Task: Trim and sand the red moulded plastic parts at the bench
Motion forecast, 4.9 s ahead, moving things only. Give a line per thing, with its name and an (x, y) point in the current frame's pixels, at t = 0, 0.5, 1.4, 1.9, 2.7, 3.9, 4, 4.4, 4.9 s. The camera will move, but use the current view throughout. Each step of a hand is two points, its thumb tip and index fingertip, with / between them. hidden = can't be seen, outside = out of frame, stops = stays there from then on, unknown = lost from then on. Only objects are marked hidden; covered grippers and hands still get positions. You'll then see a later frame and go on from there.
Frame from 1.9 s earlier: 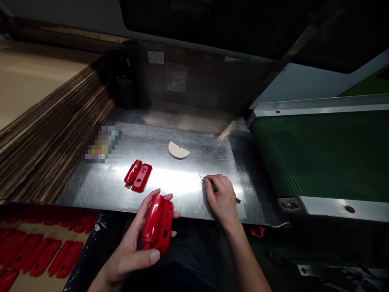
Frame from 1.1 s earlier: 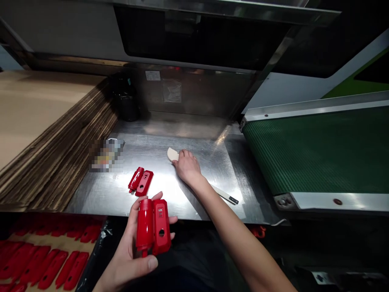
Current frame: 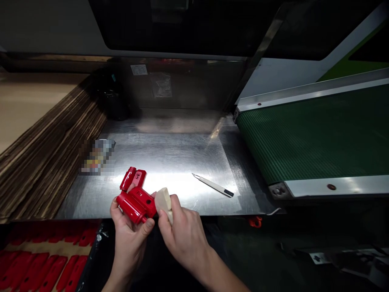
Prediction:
red moulded plastic part: (137, 204) (138, 205) (135, 207) (137, 206) (135, 207) (139, 206) (139, 205) (139, 205) (151, 206)
beige half-round sanding pad: (163, 204) (164, 204) (173, 203) (166, 209) (161, 213) (164, 211) (162, 213) (162, 213) (175, 193)
left hand: (154, 211)/(126, 194) (154, 211)/(127, 194) (143, 216)/(121, 191) (150, 216)/(126, 192) (154, 216)/(126, 195) (156, 213)/(129, 193) (156, 213)/(130, 193) (156, 212)/(130, 192) (161, 214)/(142, 189)
right hand: (161, 214)/(160, 207) (163, 214)/(161, 208) (169, 211)/(169, 211) (164, 218)/(162, 216) (162, 220)/(160, 217) (165, 218)/(162, 214) (164, 221)/(160, 216) (164, 220)/(161, 217) (175, 200)/(177, 203)

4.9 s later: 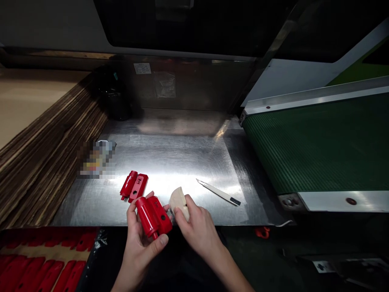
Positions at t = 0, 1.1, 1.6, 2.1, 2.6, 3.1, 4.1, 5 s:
red moulded plastic part: (154, 217) (151, 212) (161, 216) (158, 194) stops
left hand: (165, 227)/(144, 196) (139, 214)/(151, 197) (163, 221)/(156, 193) (164, 204)/(154, 176) (162, 208)/(158, 176) (160, 206)/(158, 175) (156, 204)/(158, 176) (156, 204)/(158, 176)
right hand: (179, 208)/(180, 212) (181, 200)/(185, 204) stops

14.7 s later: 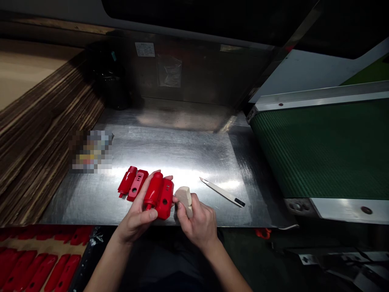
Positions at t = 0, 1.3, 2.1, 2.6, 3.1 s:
red moulded plastic part: (159, 195) (155, 191) (154, 197) (171, 227) (179, 244)
beige half-round sanding pad: (184, 200) (174, 208) (193, 190) (191, 191) (199, 193)
left hand: (156, 208)/(159, 173) (163, 207)/(146, 169) (161, 215)/(145, 176) (189, 257)/(165, 197) outside/(170, 211)
right hand: (183, 202)/(184, 205) (175, 210)/(173, 209) (191, 195)/(191, 193) (190, 195)/(202, 183) (192, 234)/(177, 224)

